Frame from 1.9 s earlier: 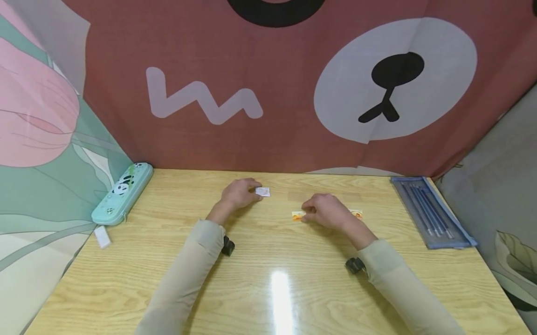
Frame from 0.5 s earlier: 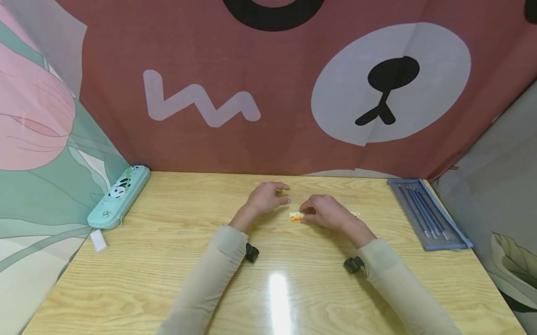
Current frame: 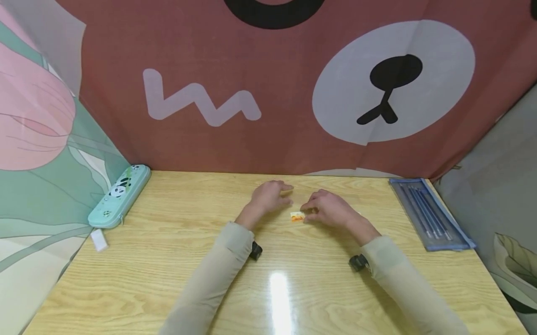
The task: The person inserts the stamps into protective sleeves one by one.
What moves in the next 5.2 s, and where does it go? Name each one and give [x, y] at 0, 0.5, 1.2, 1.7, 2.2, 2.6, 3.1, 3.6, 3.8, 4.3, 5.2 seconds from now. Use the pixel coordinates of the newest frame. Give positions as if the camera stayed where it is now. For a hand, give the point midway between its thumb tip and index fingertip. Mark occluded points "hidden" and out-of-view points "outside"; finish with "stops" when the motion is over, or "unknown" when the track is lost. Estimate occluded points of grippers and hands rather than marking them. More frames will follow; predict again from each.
yellow stamp with orange lower band: [297, 217] [298, 217] [299, 210] [304, 198] [304, 189] stops
clear plastic stamp sleeve: [296, 196] [296, 196] [292, 198] [289, 190] [283, 186] [280, 180] [282, 184] [283, 188] stops
left hand: [295, 195] [293, 199] [288, 200] [290, 194] [283, 192] [278, 186] [280, 190] [282, 187] [283, 188] [284, 186] [286, 190]
right hand: [304, 217] [305, 218] [308, 209] [312, 202] [311, 196] [311, 189] [311, 192] [313, 187] stops

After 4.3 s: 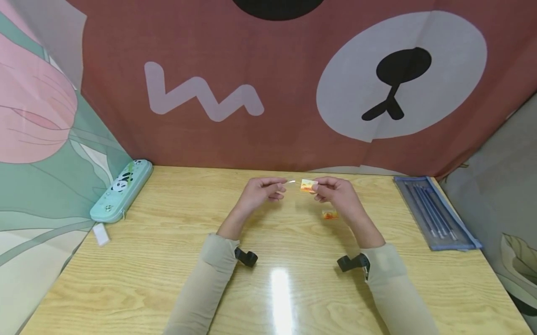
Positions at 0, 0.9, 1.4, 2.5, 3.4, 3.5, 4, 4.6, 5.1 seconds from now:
clear plastic stamp sleeve: [287, 184] [288, 186] [288, 189] [289, 185] [288, 186] [289, 186] [287, 185] [294, 188] [297, 190]
left hand: [286, 183] [288, 187] [289, 186] [292, 187] [293, 186] [293, 186] [292, 184] [296, 187] [299, 186]

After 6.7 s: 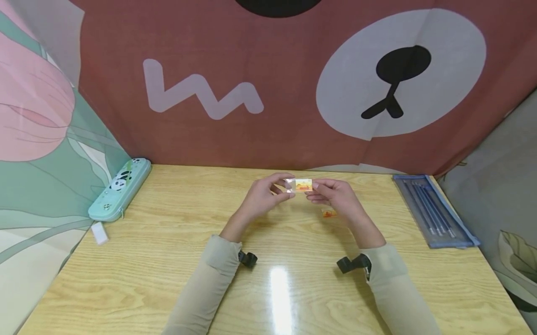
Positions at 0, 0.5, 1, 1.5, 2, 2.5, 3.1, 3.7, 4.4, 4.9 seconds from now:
yellow stamp with orange lower band: [304, 185] [303, 185] [302, 186] [301, 188] [301, 187] [298, 184] [294, 184] [286, 187] [285, 192] [284, 191]
clear plastic stamp sleeve: [296, 185] [296, 185] [298, 186] [299, 188] [299, 187] [297, 184] [292, 184] [284, 187] [284, 192] [284, 191]
left hand: [297, 186] [298, 187] [300, 188] [299, 188] [299, 188] [298, 185] [294, 183] [286, 186] [285, 191] [283, 191]
right hand: [313, 183] [313, 184] [312, 184] [310, 186] [311, 186] [314, 184] [326, 182] [332, 192] [337, 210] [339, 212]

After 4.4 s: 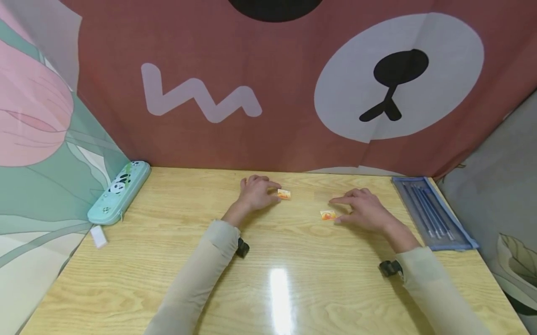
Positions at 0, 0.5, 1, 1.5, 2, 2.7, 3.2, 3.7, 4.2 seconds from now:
left hand: [283, 193] [282, 193] [293, 181] [310, 192] [323, 196] [324, 196] [323, 198] [321, 199] [315, 193]

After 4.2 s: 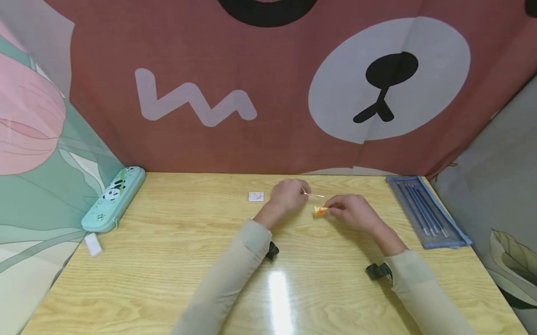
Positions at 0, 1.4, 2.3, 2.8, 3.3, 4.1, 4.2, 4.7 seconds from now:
yellow stamp with orange triangular design: [321, 211] [306, 187] [301, 195] [303, 194] [303, 193] stops
clear plastic stamp sleeve: [314, 195] [276, 185] [275, 190] [280, 189] [281, 193] [280, 190] [280, 192] [284, 193]
left hand: [311, 195] [276, 185] [279, 191] [282, 192] [284, 193] [278, 189] [278, 190] [284, 193]
right hand: [328, 210] [311, 186] [306, 191] [310, 191] stops

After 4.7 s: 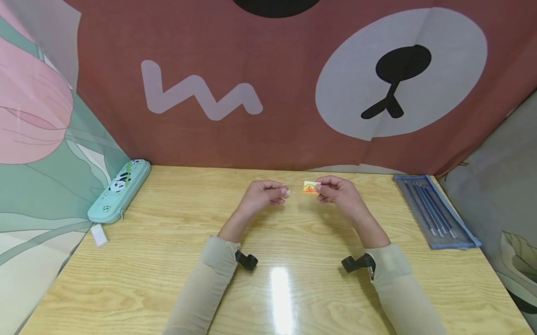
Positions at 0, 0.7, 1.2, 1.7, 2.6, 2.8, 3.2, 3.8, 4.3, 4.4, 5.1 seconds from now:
yellow stamp with orange triangular design: [311, 187] [309, 188] [308, 188] [305, 191] stops
left hand: [289, 190] [291, 188] [293, 188] [292, 187] [295, 188] [296, 188] [298, 189] [298, 191] [302, 194] stops
right hand: [318, 185] [315, 187] [314, 187] [312, 191] [311, 194] [311, 194] [312, 189] stops

